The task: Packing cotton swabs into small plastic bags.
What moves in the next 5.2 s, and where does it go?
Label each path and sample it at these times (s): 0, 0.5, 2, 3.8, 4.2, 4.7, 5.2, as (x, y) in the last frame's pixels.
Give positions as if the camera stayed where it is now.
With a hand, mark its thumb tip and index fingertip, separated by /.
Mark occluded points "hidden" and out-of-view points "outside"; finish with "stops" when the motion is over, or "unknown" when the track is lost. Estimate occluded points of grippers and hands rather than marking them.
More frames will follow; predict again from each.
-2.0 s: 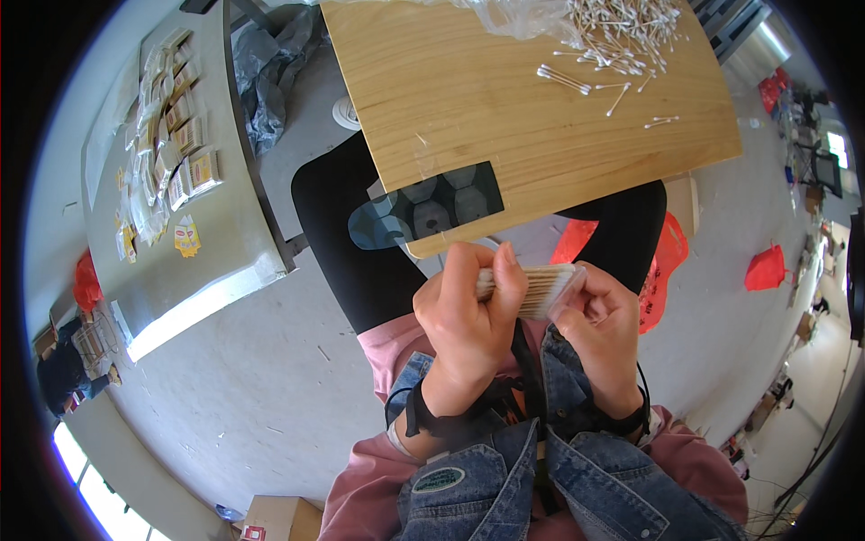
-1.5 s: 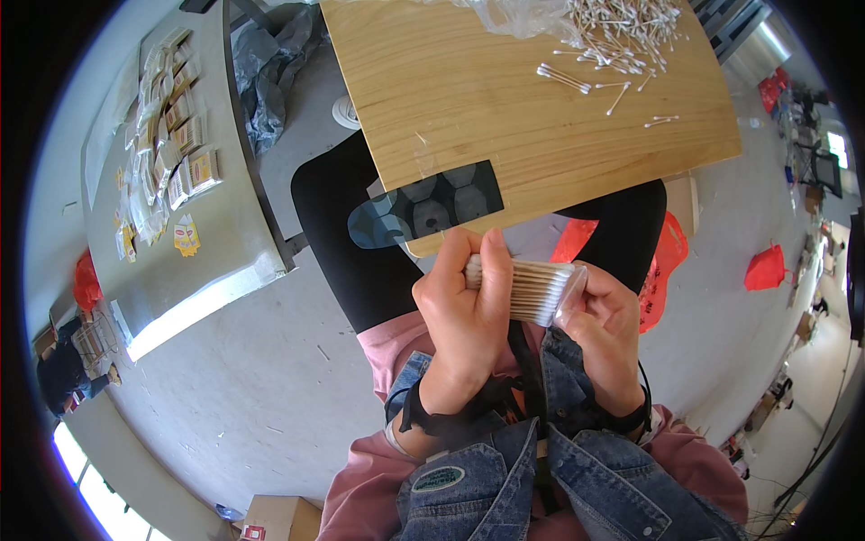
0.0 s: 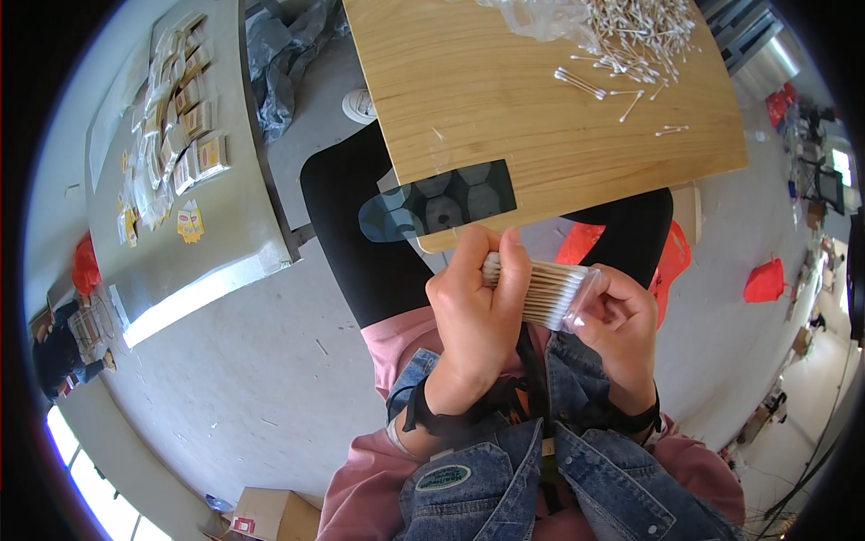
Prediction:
small clear plastic bag of cotton swabs: (543, 292) (546, 296) (450, 265) (510, 293) (519, 296) (523, 294) (516, 285)
single wooden cotton swab: hidden hidden hidden (572, 319) (545, 319) hidden hidden
left hand: (513, 231)/(504, 255) (521, 237)/(505, 259) (398, 209)/(413, 248) (468, 227)/(473, 262) (479, 226)/(482, 270) (482, 224)/(491, 268) (455, 222)/(484, 256)
right hand: (565, 318)/(577, 309) (565, 322)/(575, 312) (719, 302)/(717, 303) (594, 327)/(607, 320) (567, 323)/(579, 314) (559, 334)/(567, 321) (532, 354)/(570, 287)

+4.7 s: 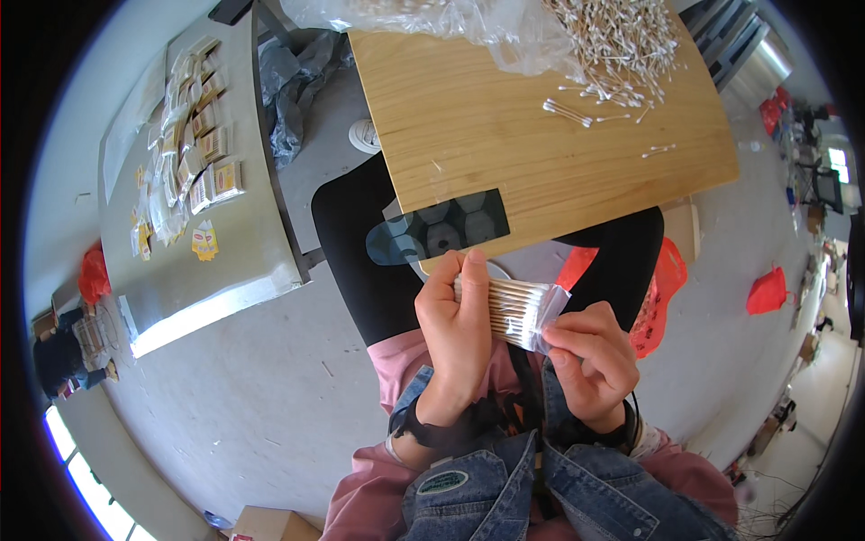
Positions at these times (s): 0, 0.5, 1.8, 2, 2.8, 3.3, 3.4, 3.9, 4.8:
small clear plastic bag of cotton swabs: (512, 310) (506, 302) (561, 203) (557, 206) (555, 230) (562, 241) (561, 242) (563, 226) (569, 205)
left hand: (474, 248)/(483, 287) (450, 247)/(478, 277) (552, 214)/(555, 204) (544, 214)/(545, 204) (551, 249)/(548, 219) (541, 255)/(561, 223) (538, 254)/(561, 222) (547, 234)/(557, 206) (563, 217)/(572, 199)
right hand: (547, 346)/(553, 333) (521, 364)/(553, 302) (573, 212)/(573, 207) (571, 210)/(572, 205) (573, 248)/(578, 216) (576, 253)/(574, 209) (578, 250)/(572, 212) (575, 237)/(572, 205) (578, 215)/(579, 204)

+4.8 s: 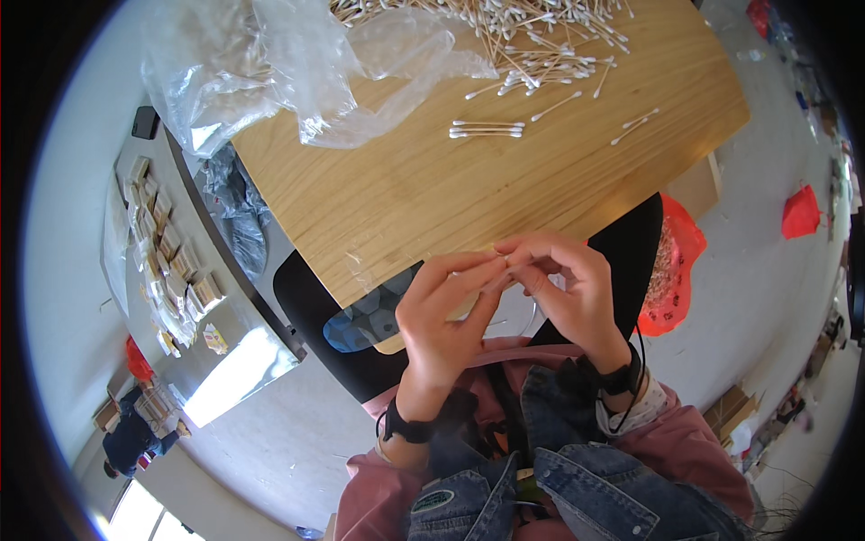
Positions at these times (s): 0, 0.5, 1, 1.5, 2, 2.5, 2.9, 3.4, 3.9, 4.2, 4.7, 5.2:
small clear plastic bag of cotton swabs: (497, 265) (493, 267) (482, 261) (479, 273) (499, 387) (472, 476) (473, 475) (476, 471) (486, 464) (490, 449) (483, 413) (489, 370)
left hand: (495, 279)/(497, 262) (488, 279)/(489, 262) (472, 278)/(474, 266) (466, 290)/(467, 279) (473, 354)/(472, 350) (439, 438)/(468, 423) (452, 426)/(484, 428) (457, 422)/(492, 416) (463, 412)/(500, 409) (464, 400)/(494, 403) (457, 373)/(490, 368) (456, 366)/(447, 350)
right hand: (515, 270)/(511, 260) (509, 268)/(508, 260) (500, 266)/(500, 256) (497, 274)/(497, 266) (546, 349)/(526, 317) (474, 471)/(438, 470) (468, 480)/(445, 476) (472, 478)/(446, 470) (480, 472)/(454, 466) (471, 478)/(452, 464) (467, 460)/(454, 390) (470, 414)/(466, 357)

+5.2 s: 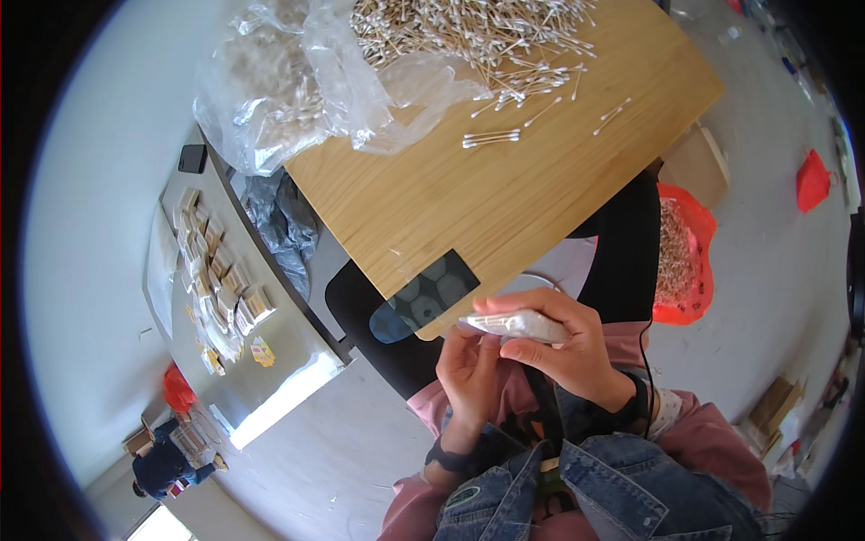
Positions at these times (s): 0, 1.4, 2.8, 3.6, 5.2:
small clear plastic bag of cotton swabs: (518, 325) (515, 362) (522, 370) (526, 362) (476, 264)
left hand: (490, 335)/(481, 321) (504, 339)/(507, 331) (504, 337)/(506, 317) (509, 334)/(511, 315) (459, 280)/(456, 274)
right hand: (501, 353)/(493, 300) (523, 362)/(494, 290) (524, 371)/(493, 300) (529, 368)/(498, 292) (524, 247)/(522, 208)

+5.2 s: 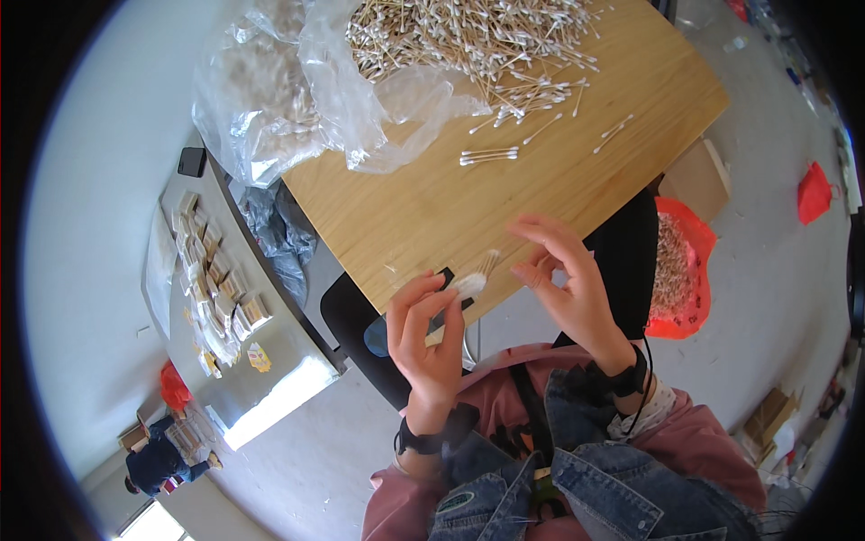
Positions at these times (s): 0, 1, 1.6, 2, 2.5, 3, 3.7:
small clear plastic bag of cotton swabs: (469, 284) (517, 242) (517, 243) (505, 253) (492, 258) (489, 262) (494, 275)
left hand: (452, 299)/(449, 295) (505, 254)/(503, 240) (508, 257)/(507, 241) (495, 273)/(490, 254) (475, 273)/(473, 262) (470, 279)/(470, 270) (487, 286)/(480, 273)
right hand: (518, 268)/(516, 230) (537, 232)/(536, 224) (535, 237)/(535, 235) (521, 255)/(520, 250) (513, 254)/(509, 251) (513, 252)/(511, 250) (513, 277)/(498, 264)

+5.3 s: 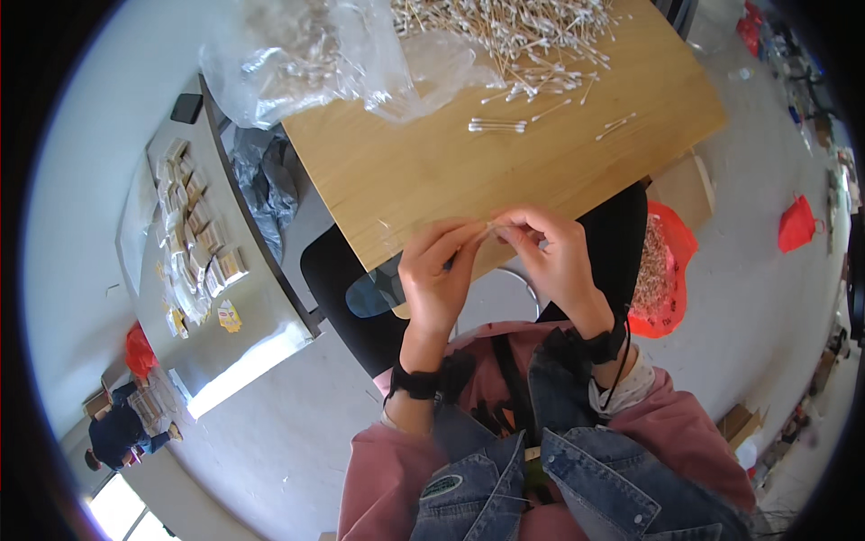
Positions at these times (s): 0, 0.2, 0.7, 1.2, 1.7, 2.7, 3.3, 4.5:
small clear plastic bag of cotton swabs: (492, 234) (513, 357) (504, 422) (502, 447) (501, 442) (479, 228) stops
left hand: (479, 253)/(476, 241) (498, 316)/(489, 315) (478, 374)/(507, 366) (481, 392)/(504, 382) (491, 393)/(515, 387) (467, 238)/(462, 220) (475, 233)/(463, 217) (461, 237)/(464, 220)
right hand: (505, 242)/(505, 235) (519, 311)/(517, 307) (497, 445)/(467, 422) (485, 466)/(464, 455) (485, 464)/(463, 449) (498, 222)/(491, 213) (488, 232)/(488, 210) (500, 222)/(486, 209)

